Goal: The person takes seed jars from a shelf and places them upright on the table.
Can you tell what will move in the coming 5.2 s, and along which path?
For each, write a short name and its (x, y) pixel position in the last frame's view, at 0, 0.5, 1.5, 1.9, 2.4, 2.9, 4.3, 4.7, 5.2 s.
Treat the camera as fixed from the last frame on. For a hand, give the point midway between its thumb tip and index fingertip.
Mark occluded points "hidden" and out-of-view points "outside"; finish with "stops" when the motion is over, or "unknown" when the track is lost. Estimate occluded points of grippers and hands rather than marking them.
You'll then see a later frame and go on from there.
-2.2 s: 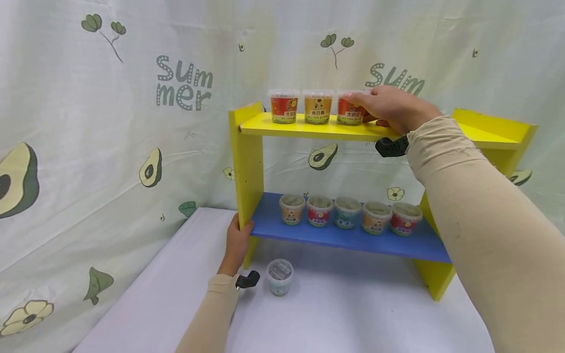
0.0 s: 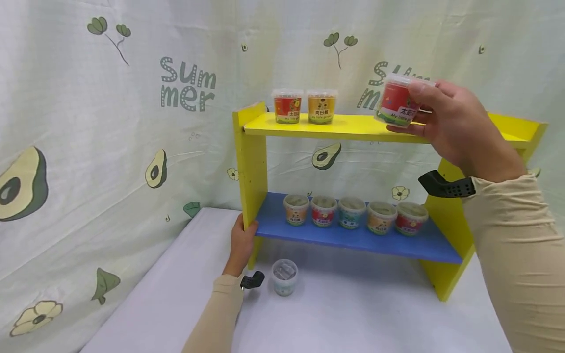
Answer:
red-labeled seed jar: (399, 102) (402, 121) (369, 210) (352, 232) (343, 244) (332, 256) (319, 276) stops
right hand: (413, 91) (417, 109) (379, 202) (361, 225) (350, 237) (337, 253) (324, 270) (321, 274) (321, 276)

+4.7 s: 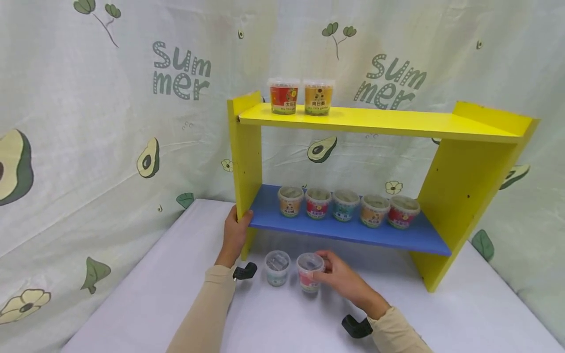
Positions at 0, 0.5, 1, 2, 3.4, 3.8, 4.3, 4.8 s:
right hand: (314, 266) (314, 268) (312, 267) (310, 269) (325, 263) (328, 257) (329, 252) (329, 247)

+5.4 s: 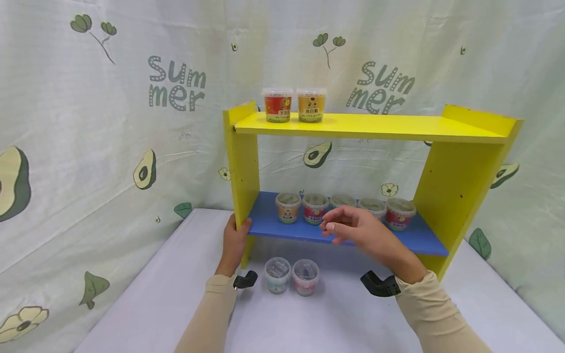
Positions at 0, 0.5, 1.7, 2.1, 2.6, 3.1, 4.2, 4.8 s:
orange-labeled seed jar: (311, 105) (311, 105) (311, 105) (311, 105) (311, 105) (311, 104) (323, 98) (343, 96)
right hand: (328, 226) (337, 169) (337, 83) (324, 82) (312, 90) (310, 92) (323, 86) (341, 80)

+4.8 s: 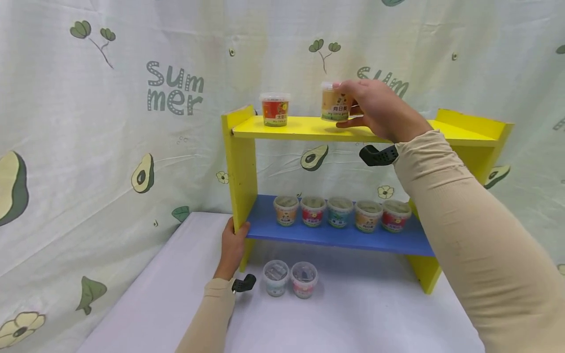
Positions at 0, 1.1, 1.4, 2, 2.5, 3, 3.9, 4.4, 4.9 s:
orange-labeled seed jar: (336, 102) (367, 107) (372, 112) (382, 146) (377, 199) (367, 229) (357, 251) (355, 257) (358, 262)
right hand: (334, 87) (374, 91) (381, 94) (390, 131) (386, 185) (374, 218) (362, 242) (360, 247) (363, 253)

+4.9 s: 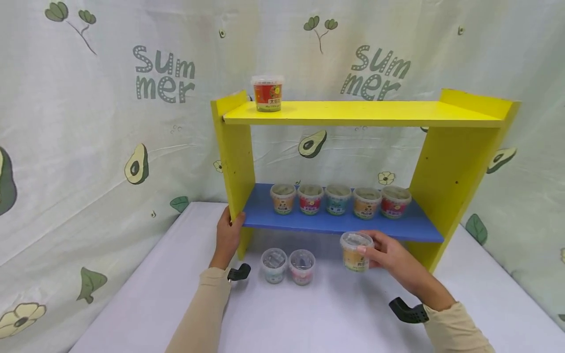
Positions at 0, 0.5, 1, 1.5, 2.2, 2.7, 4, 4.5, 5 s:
orange-labeled seed jar: (357, 251) (353, 260) (342, 267) (337, 271) (334, 268) stops
right hand: (361, 242) (358, 251) (346, 260) (342, 265) (340, 264) (337, 263) (339, 264) (338, 264) (350, 256)

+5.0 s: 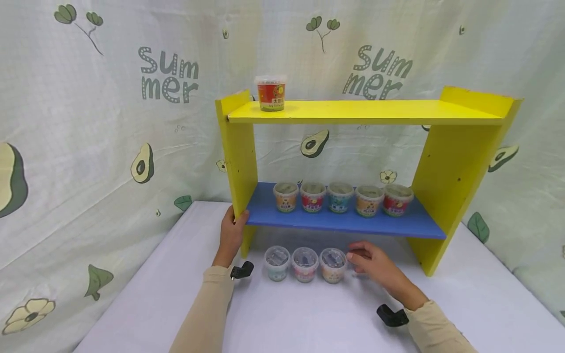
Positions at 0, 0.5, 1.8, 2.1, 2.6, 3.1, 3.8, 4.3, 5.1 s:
right hand: (352, 254) (359, 250) (361, 247) (355, 232) (344, 178) (320, 104) (301, 73) (278, 70) (271, 76)

